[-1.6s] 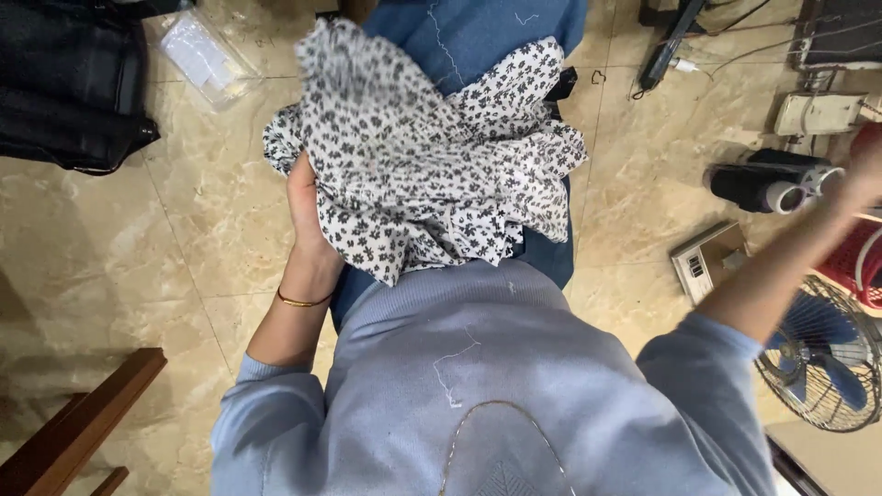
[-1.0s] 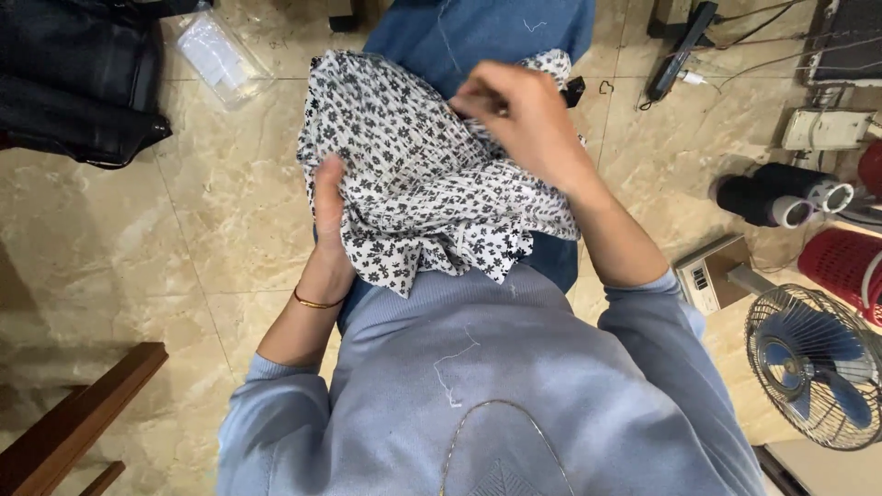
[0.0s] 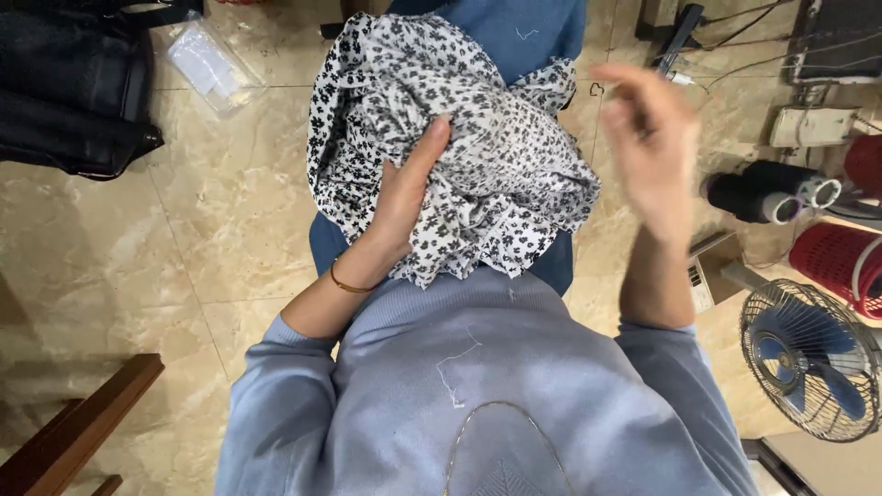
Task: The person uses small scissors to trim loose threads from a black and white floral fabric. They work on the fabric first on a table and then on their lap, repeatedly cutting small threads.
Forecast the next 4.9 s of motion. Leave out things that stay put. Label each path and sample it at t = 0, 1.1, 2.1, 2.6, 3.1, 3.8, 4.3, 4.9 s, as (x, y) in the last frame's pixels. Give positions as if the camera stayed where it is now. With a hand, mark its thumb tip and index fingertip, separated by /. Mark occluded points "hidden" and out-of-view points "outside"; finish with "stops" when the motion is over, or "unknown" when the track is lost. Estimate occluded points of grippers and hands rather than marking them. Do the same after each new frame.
black and white floral fabric: (444, 152) (445, 127) stops
small metal thread scissors: (641, 121) (577, 67) (548, 115) (590, 95) (589, 137) (549, 132) (552, 132) (594, 116)
left hand: (435, 127)/(443, 106) (499, 106)/(421, 110) (523, 115)/(481, 98) (500, 124)/(440, 129) (506, 132)/(443, 129) (507, 111)/(438, 129) (496, 141)/(463, 123) (496, 151)/(471, 117)
right hand: (609, 90)/(599, 67) (562, 76)/(575, 41) (549, 116)/(529, 102) (576, 101)/(560, 69) (560, 94)/(555, 98) (546, 139)/(533, 102) (554, 139)/(536, 107) (599, 115)/(571, 94)

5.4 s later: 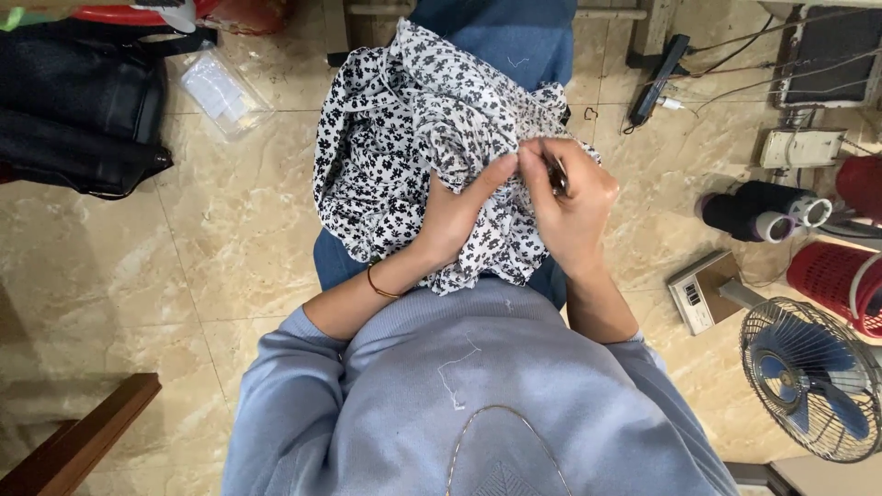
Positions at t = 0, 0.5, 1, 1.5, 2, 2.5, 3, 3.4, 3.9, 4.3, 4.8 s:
small metal thread scissors: (555, 171) (595, 125) (544, 198) (541, 168) (540, 166) (558, 151) (596, 145) (721, 109) (547, 160) (544, 154) (596, 130)
left hand: (500, 187)/(454, 162) (493, 153)/(474, 141) (503, 149)/(483, 144) (500, 158)/(500, 146) (506, 162)/(515, 148) (501, 162)/(516, 152) (498, 155)/(512, 136) (477, 149)/(490, 126) (484, 146)/(499, 133) (483, 148)/(500, 137) (504, 157)/(507, 151)
right hand: (526, 147)/(522, 145) (597, 132)/(590, 101) (517, 187)/(531, 164) (526, 159)/(540, 155) (522, 158)/(539, 150) (550, 151)/(559, 133) (582, 107)/(576, 114) (725, 72)/(721, 79) (546, 162)/(534, 125) (540, 158)/(527, 126) (591, 132)/(571, 115)

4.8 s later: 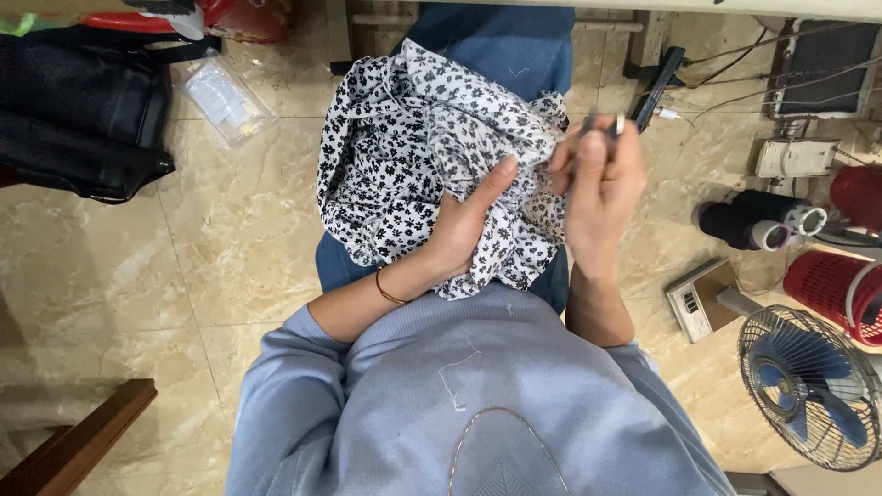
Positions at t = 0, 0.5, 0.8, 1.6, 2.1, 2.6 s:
small metal thread scissors: (598, 135) (570, 153) (603, 117) (542, 161) (543, 160) (576, 149)
left hand: (508, 161)/(510, 156) (496, 170)/(495, 158) (492, 159)/(497, 147) (490, 172)/(491, 156) (493, 173)/(493, 161) (512, 171)/(485, 147)
right hand: (593, 137)/(574, 121) (535, 136)/(535, 137) (589, 102)/(581, 99) (539, 165)/(519, 130) (541, 164)/(523, 139) (581, 152)/(552, 144)

